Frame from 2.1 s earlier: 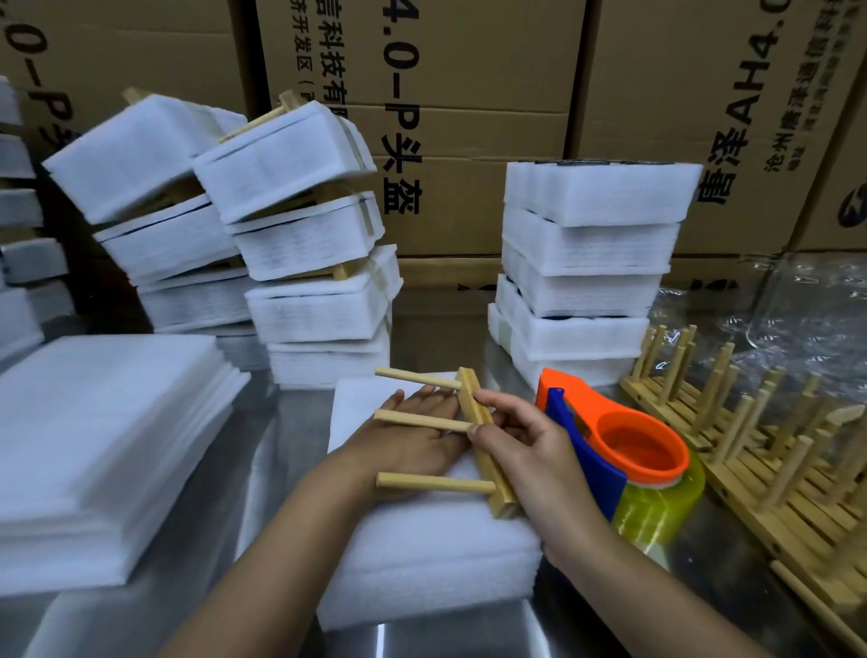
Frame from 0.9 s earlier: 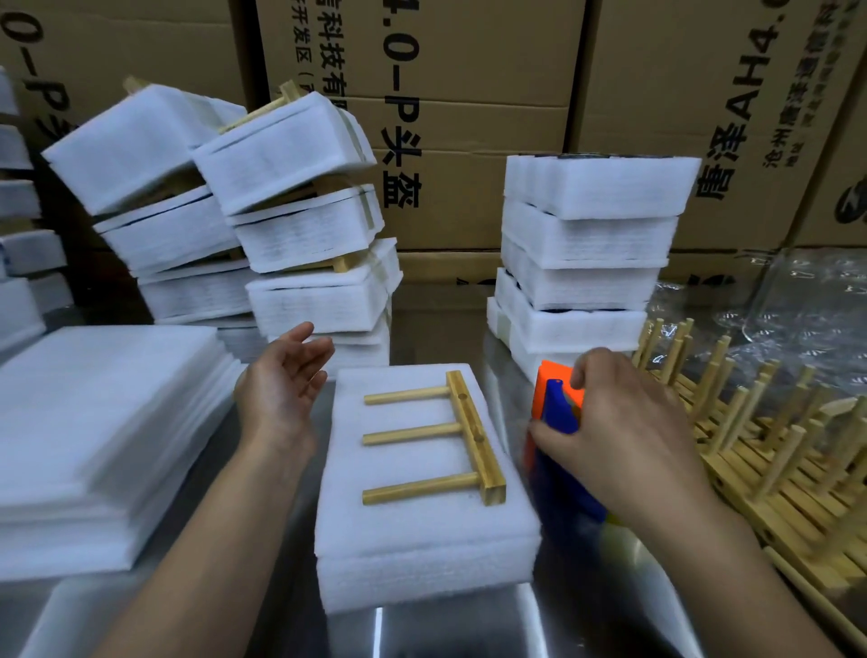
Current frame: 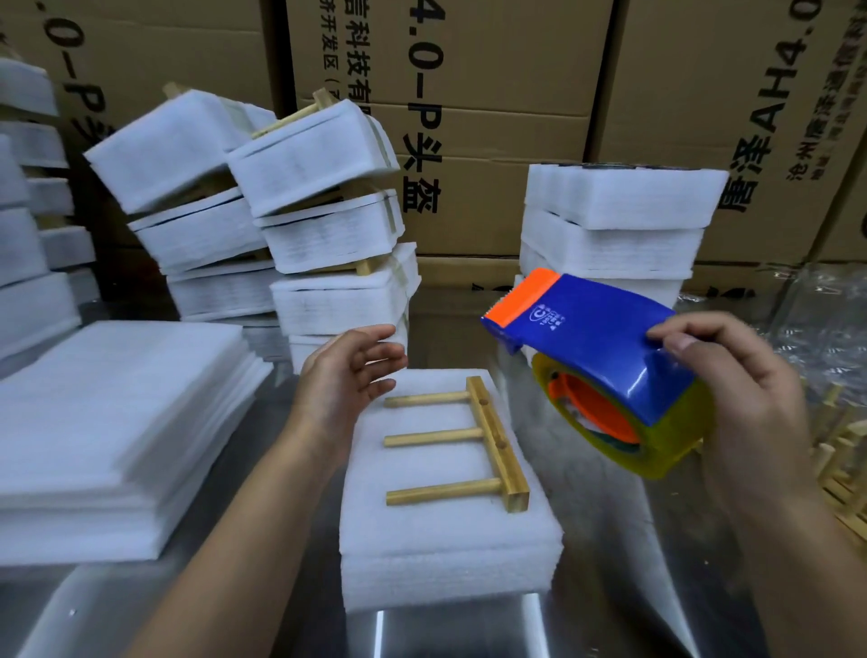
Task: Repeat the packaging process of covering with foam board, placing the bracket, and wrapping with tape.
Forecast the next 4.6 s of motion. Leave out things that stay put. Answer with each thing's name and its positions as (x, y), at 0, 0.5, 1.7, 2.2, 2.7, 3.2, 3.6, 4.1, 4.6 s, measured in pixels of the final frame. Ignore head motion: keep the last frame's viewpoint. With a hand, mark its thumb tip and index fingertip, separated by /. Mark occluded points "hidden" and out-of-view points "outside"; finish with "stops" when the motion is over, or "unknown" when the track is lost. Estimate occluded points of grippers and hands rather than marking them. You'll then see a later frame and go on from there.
blue and orange tape dispenser: (607, 366) (584, 385) (581, 390) (580, 384) (573, 387) (562, 380) (588, 367) (636, 397) (635, 412)
left hand: (373, 331)/(396, 328) (437, 325)/(461, 353) (450, 359)/(461, 373) (440, 354)/(456, 364) (444, 353)/(453, 367) (435, 344)/(441, 352) (343, 300)/(353, 319) (296, 400)/(281, 438) (309, 420)/(303, 449)
right hand: (673, 335)/(654, 342) (680, 362)/(659, 385) (689, 363)/(668, 390) (687, 415)/(666, 353) (628, 449)/(625, 327) (616, 444)/(615, 325) (628, 417)/(660, 290) (667, 417)/(669, 333) (678, 423)/(666, 355)

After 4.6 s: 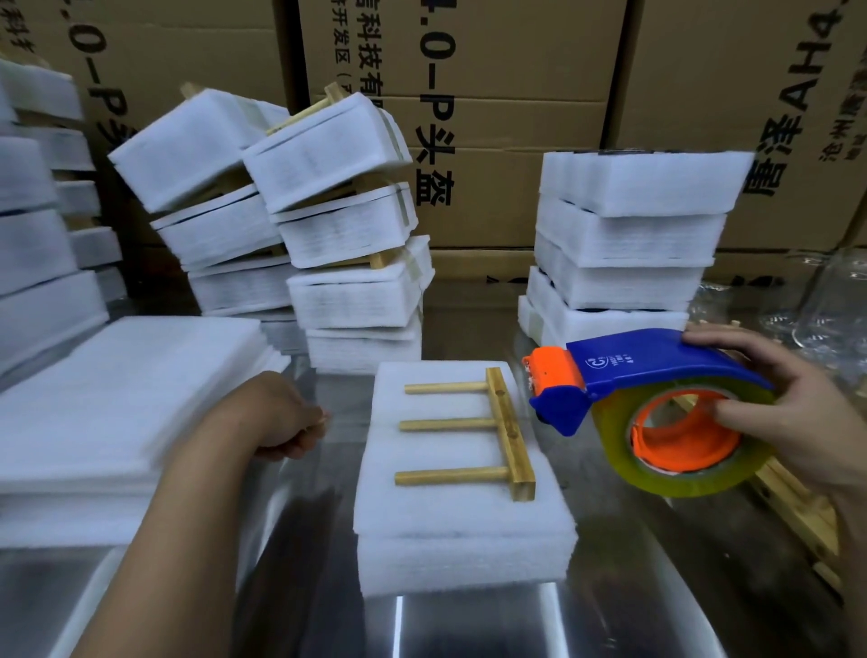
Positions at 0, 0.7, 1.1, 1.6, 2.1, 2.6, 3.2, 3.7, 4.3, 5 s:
blue and orange tape dispenser: (653, 403) (647, 429) (637, 440) (635, 445) (637, 447) (637, 447) (639, 447) (641, 446) (637, 443) (687, 404)
left hand: (325, 411)/(319, 439) (361, 462)/(345, 468) (366, 462)/(349, 471) (372, 461)/(353, 471) (358, 469)/(337, 430) (363, 471)/(337, 439) (402, 377)/(395, 423) (403, 377)/(390, 426) (552, 470)/(515, 371) (544, 473)/(511, 370)
right hand: (698, 414)/(685, 344) (684, 428)/(671, 372) (675, 443)/(656, 386) (679, 446)/(660, 390) (679, 452)/(662, 397) (679, 452)/(659, 398) (678, 452)/(661, 398) (687, 453)/(676, 403) (678, 464)/(637, 376) (746, 428)/(683, 325)

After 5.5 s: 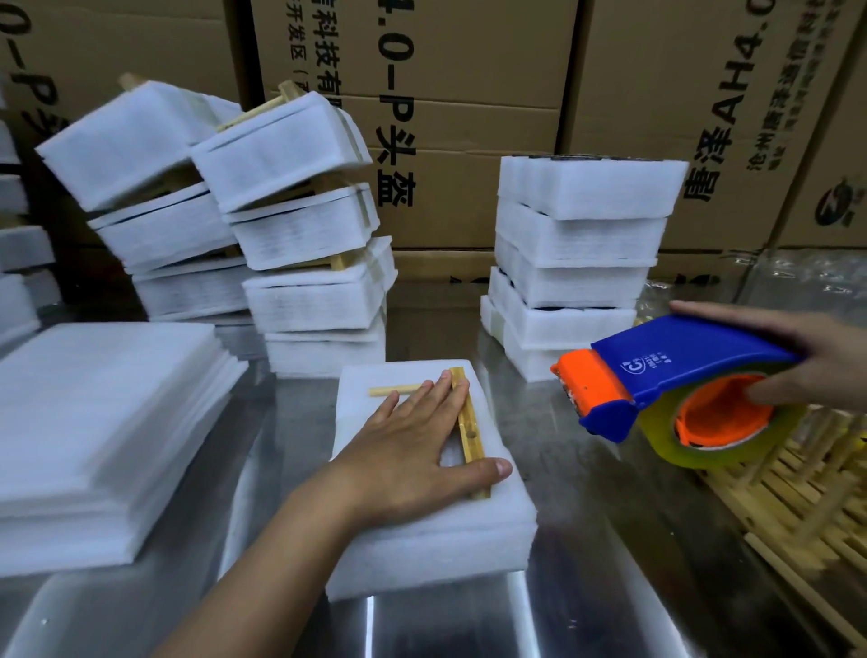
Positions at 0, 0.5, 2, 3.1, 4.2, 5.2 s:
foam block with foam cover: (433, 524) (433, 524) (433, 524) (433, 524) (433, 524) (441, 482)
blue and orange tape dispenser: (684, 388) (609, 429) (607, 444) (563, 426) (591, 443) (591, 443)
left hand: (502, 468)/(471, 370) (505, 468)/(473, 369) (505, 467)/(472, 369) (506, 465)/(476, 367) (405, 327)/(386, 292) (308, 343)/(362, 357)
right hand: (745, 407)/(673, 313) (638, 423)/(563, 358) (617, 428)/(551, 375) (549, 460)/(524, 408) (494, 383)/(457, 401) (505, 377)/(454, 379)

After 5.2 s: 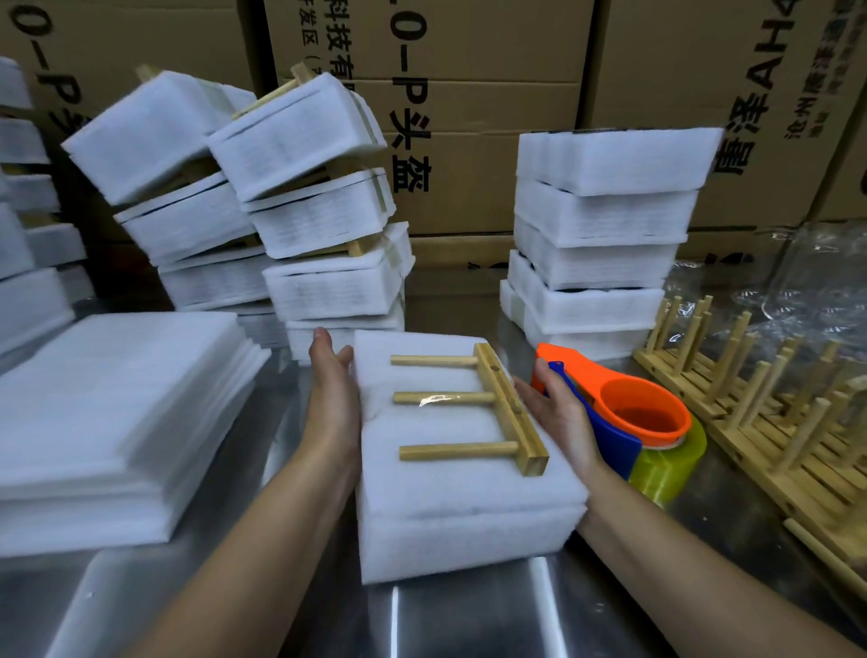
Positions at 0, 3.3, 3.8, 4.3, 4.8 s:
wooden three-peg bracket: (481, 400) (389, 304) (406, 241) (437, 247) (460, 282)
foam block with foam cover: (463, 465) (427, 369) (472, 314) (451, 290) (454, 315)
left hand: (328, 329)/(382, 343) (353, 379)/(406, 390) (388, 380)/(415, 387) (391, 382)/(406, 385) (395, 383)/(412, 389)
right hand: (528, 360)/(475, 364) (487, 360)/(517, 307) (553, 237)/(549, 256) (504, 255)/(516, 266) (501, 300)/(504, 290)

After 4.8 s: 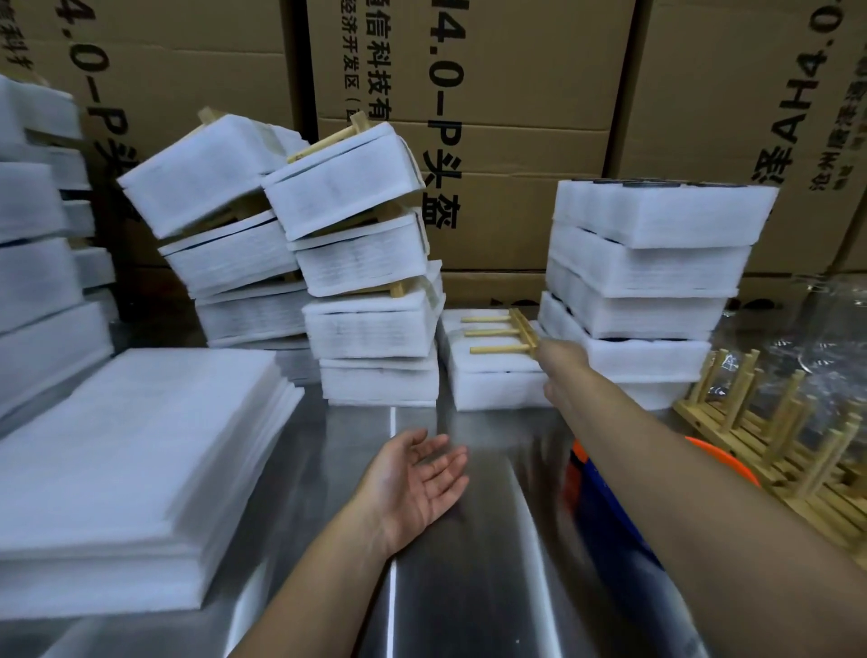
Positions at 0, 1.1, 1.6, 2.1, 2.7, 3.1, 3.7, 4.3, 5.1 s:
foam block holding six dark cups: (664, 213) (640, 197) (642, 273) (511, 527) (505, 554) (526, 645) stops
thin white foam sheet: (133, 440) (133, 440) (133, 440) (133, 440) (133, 440) (133, 440) (133, 440) (117, 443) (296, 343)
left hand: (435, 433)/(453, 440) (434, 433)/(453, 440) (427, 428)/(449, 437) (375, 404)/(392, 401) (390, 411)/(406, 411) (394, 414)/(405, 412) (308, 349)/(316, 315) (181, 421)/(178, 406) (285, 368)/(288, 345)
right hand: (540, 347)/(541, 335) (652, 220)/(660, 177) (599, 356)/(595, 308) outside/(461, 602) (425, 496)/(418, 441) (412, 507)/(405, 447) (416, 495)/(399, 459) (422, 490)/(406, 468) (423, 466)/(414, 431)

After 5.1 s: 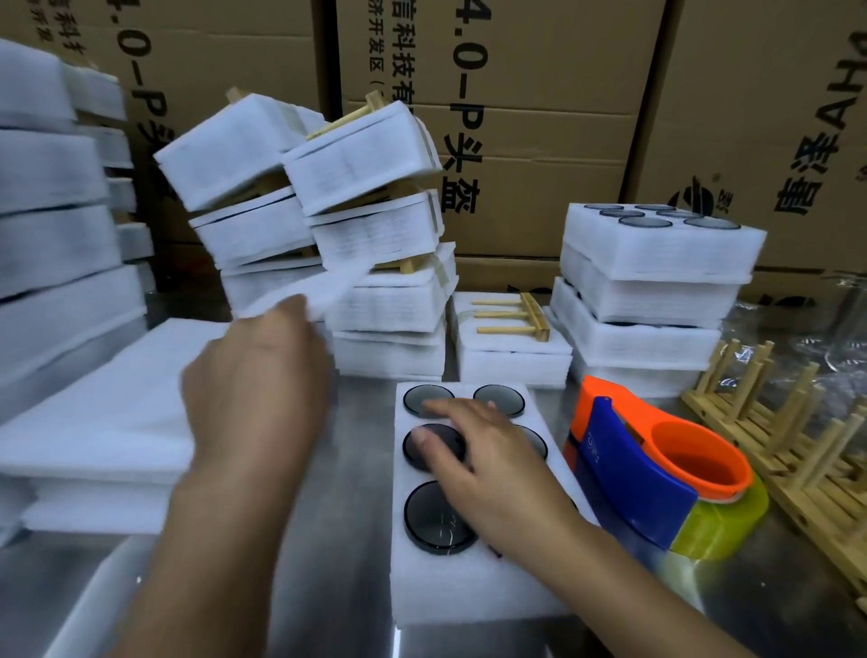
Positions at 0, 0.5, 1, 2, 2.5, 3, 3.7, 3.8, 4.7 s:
thin white foam sheet: (295, 294) (509, 389) (495, 456) (491, 474) (496, 482) stops
left hand: (291, 325)/(296, 306) (478, 367)/(481, 349) (459, 386)/(439, 360) (480, 421)/(439, 383) (479, 425)/(456, 383) (499, 374)/(471, 380) (515, 404)/(495, 366) stops
right hand: (414, 423)/(410, 393) (543, 372)/(542, 349) (530, 427)/(523, 423) (488, 422)/(507, 392) (486, 423)/(471, 388) (484, 421)/(475, 379) (602, 420)/(580, 424) (646, 437)/(640, 459) outside

